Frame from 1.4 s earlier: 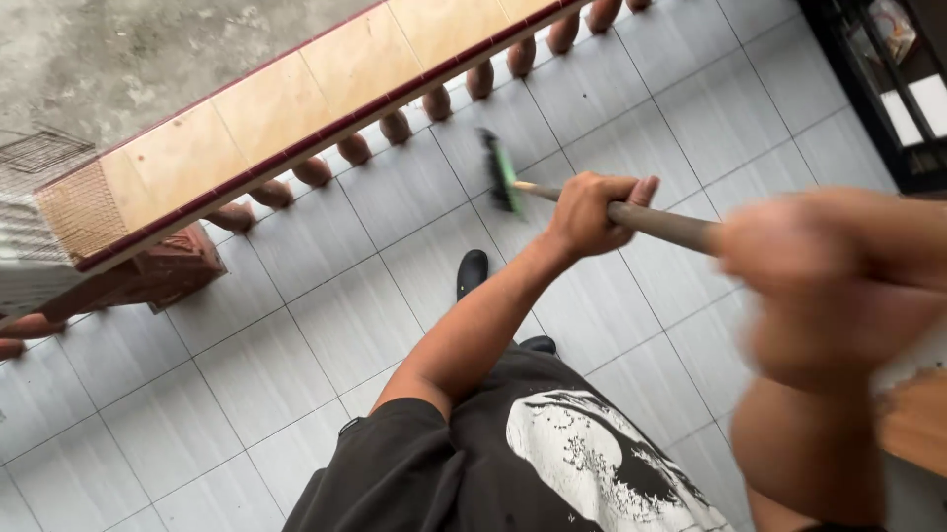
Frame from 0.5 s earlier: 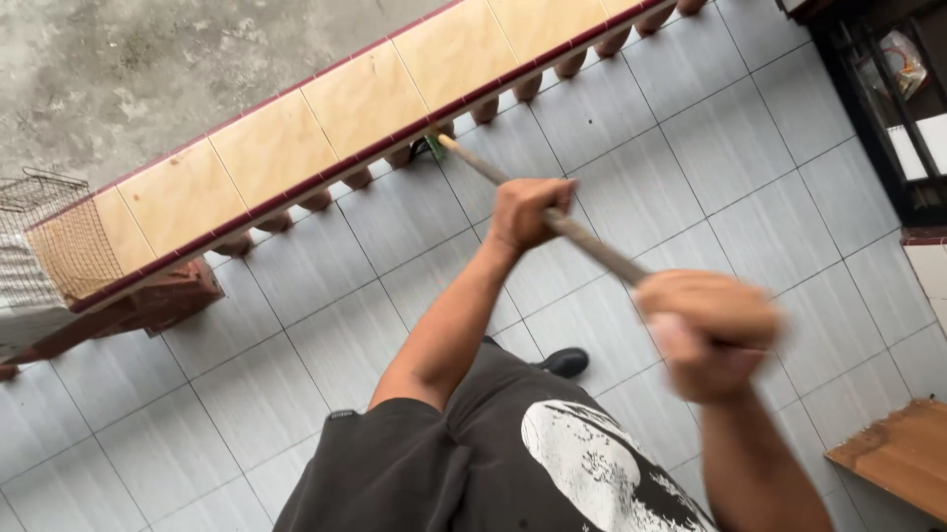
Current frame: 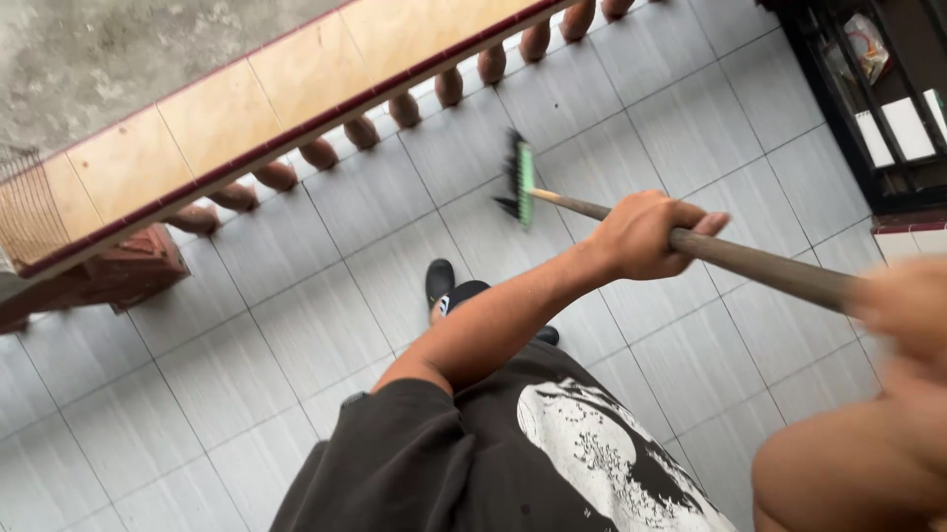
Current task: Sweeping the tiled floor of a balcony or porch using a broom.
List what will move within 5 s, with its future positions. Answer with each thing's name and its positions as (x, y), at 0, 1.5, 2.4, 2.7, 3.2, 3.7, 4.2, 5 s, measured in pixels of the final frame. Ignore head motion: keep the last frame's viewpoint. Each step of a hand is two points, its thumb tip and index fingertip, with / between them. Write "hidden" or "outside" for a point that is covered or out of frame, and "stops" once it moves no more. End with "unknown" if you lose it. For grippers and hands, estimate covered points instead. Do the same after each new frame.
green broom with wooden handle: (673, 238) (568, 336) outside outside outside outside outside outside
left hand: (724, 223)/(683, 252) (561, 238)/(554, 264) outside outside outside outside outside outside
right hand: (902, 269)/(905, 320) outside/(790, 500) outside outside outside outside outside outside

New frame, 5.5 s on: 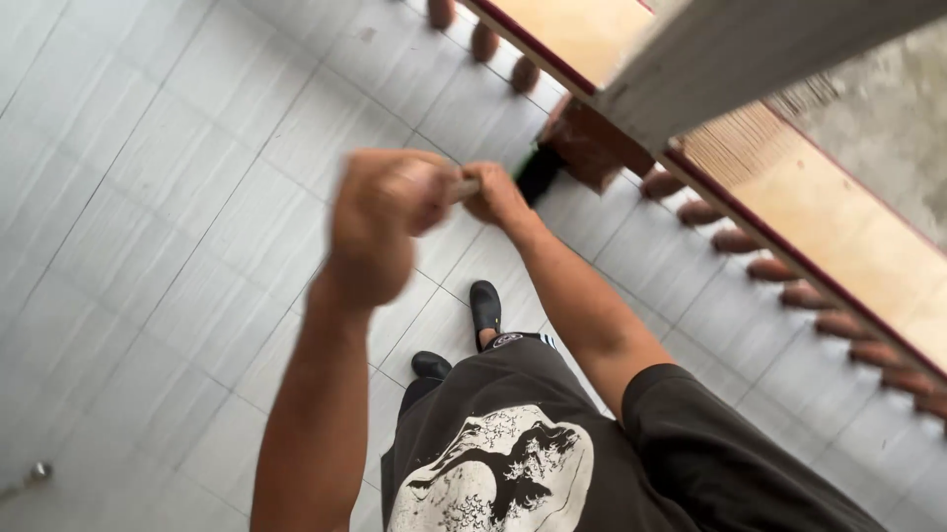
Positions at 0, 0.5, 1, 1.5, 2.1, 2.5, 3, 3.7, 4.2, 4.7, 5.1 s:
green broom with wooden handle: (471, 188) (418, 220) (343, 286) (272, 428) outside outside (137, 526) (5, 407) outside outside outside
left hand: (386, 153)/(409, 228) (276, 178)/(299, 241) (10, 479)/(117, 469) outside outside outside outside outside outside outside outside
right hand: (457, 177)/(461, 184) (415, 216)/(425, 221) (348, 247)/(361, 251) outside (235, 501)/(263, 487) outside (189, 475)/(194, 462) (87, 382)/(82, 379) outside (16, 292)/(35, 288) outside

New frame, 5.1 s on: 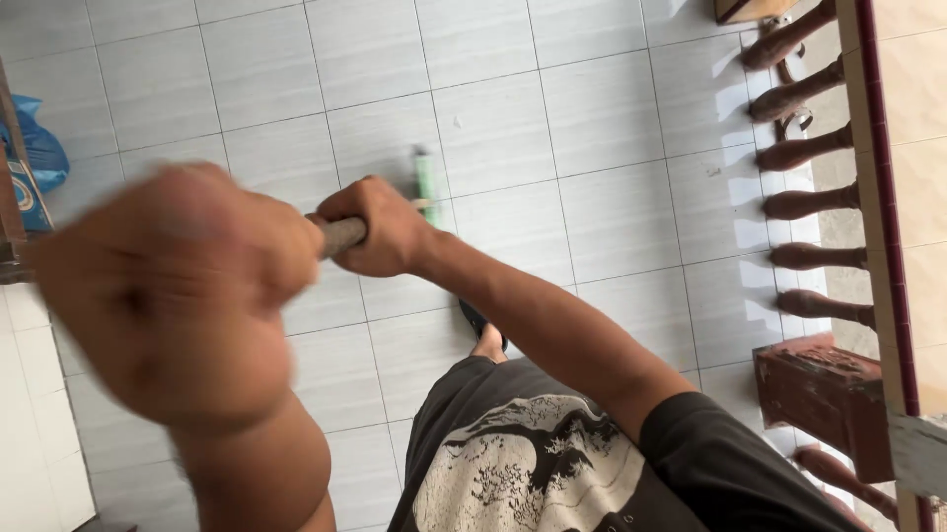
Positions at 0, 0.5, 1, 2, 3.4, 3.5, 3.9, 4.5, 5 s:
green broom with wooden handle: (355, 231) (463, 188) (256, 136) outside outside outside outside outside outside
left hand: (183, 202)/(238, 311) (336, 159)/(349, 217) outside outside outside outside outside outside outside
right hand: (329, 245)/(326, 239) (461, 194)/(463, 197) (218, 185)/(261, 198) (460, 32)/(483, 42) outside outside outside outside outside

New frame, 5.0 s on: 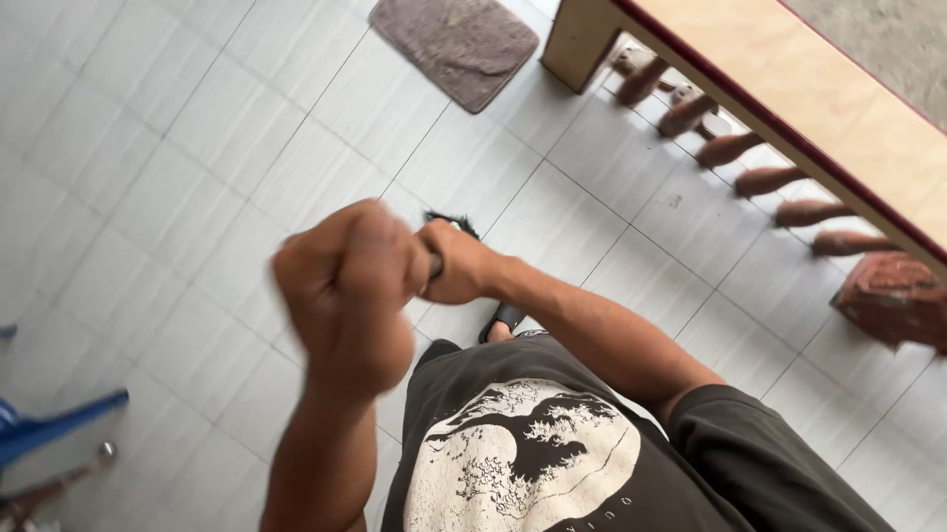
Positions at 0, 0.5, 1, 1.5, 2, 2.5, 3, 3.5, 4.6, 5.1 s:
green broom with wooden handle: (435, 263) (536, 122) (653, 40) (531, 327) (510, 289) (615, 24) outside outside (565, 129) (630, 58)
left hand: (371, 215)/(383, 292) (511, 76)/(504, 132) outside (530, 362)/(522, 352) (505, 353)/(498, 336) (644, 98)/(608, 97) (601, 90)/(584, 89) (664, 18)/(625, 28) (524, 207)/(521, 209) (622, 129)/(612, 121)
right hand: (419, 289)/(419, 282) (512, 133)/(521, 137) outside/(620, 41) (622, 338)/(581, 358) (571, 316)/(540, 290) (599, 74)/(575, 98) outside outside (642, 73)/(573, 88) (641, 101)/(586, 99)

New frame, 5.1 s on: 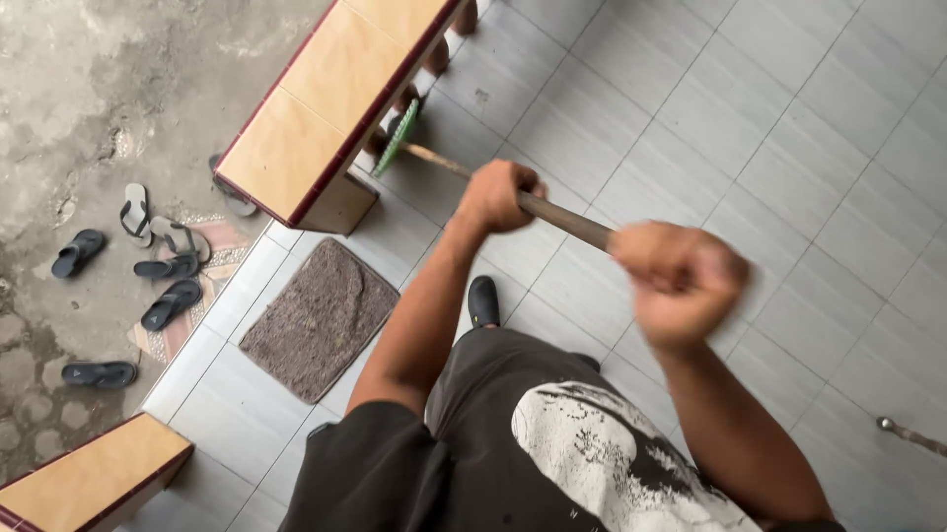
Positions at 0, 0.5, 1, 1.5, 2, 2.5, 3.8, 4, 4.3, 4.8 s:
green broom with wooden handle: (525, 202) (494, 218) (534, 225) (437, 235) (600, 219) (730, 220) (571, 4) (602, 8) (576, 18) (591, 7)
left hand: (542, 188)/(529, 197) (511, 181)/(503, 203) (564, 187)/(549, 213) (445, 187)/(438, 213) (617, 204)/(610, 210) (692, 243)/(698, 237) (566, 3)/(555, 33) (586, 4)/(573, 38) (566, 13)/(554, 35) (580, 2)/(565, 28)
right hand: (720, 244)/(677, 283) (569, 290)/(593, 291) (654, 337)/(694, 352) (496, 325)/(537, 307) (814, 300)/(837, 315) outside outside outside (676, 12)/(710, 45) outside

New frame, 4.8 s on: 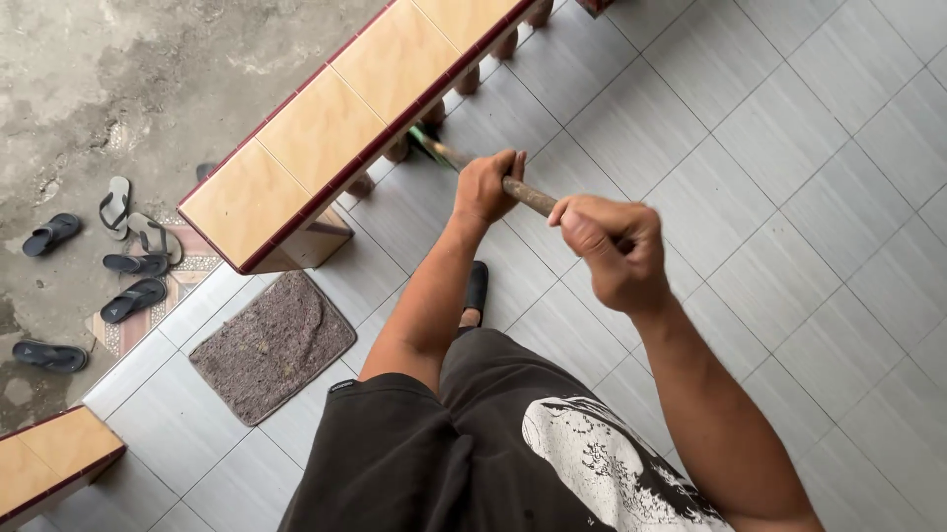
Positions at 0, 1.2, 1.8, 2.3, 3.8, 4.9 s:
green broom with wooden handle: (511, 186) (558, 255) (646, 248) (686, 217) (632, 96) (782, 115)
left hand: (525, 151)/(510, 170) (575, 232)/(566, 238) (626, 256)/(638, 254) (705, 243)/(663, 247) (629, 83)/(613, 108) (787, 129)/(765, 157)
right hand: (579, 207)/(581, 246) (709, 288)/(693, 319) (857, 275)/(799, 310) (873, 298)/(942, 348) (733, 92)/(737, 123) outside

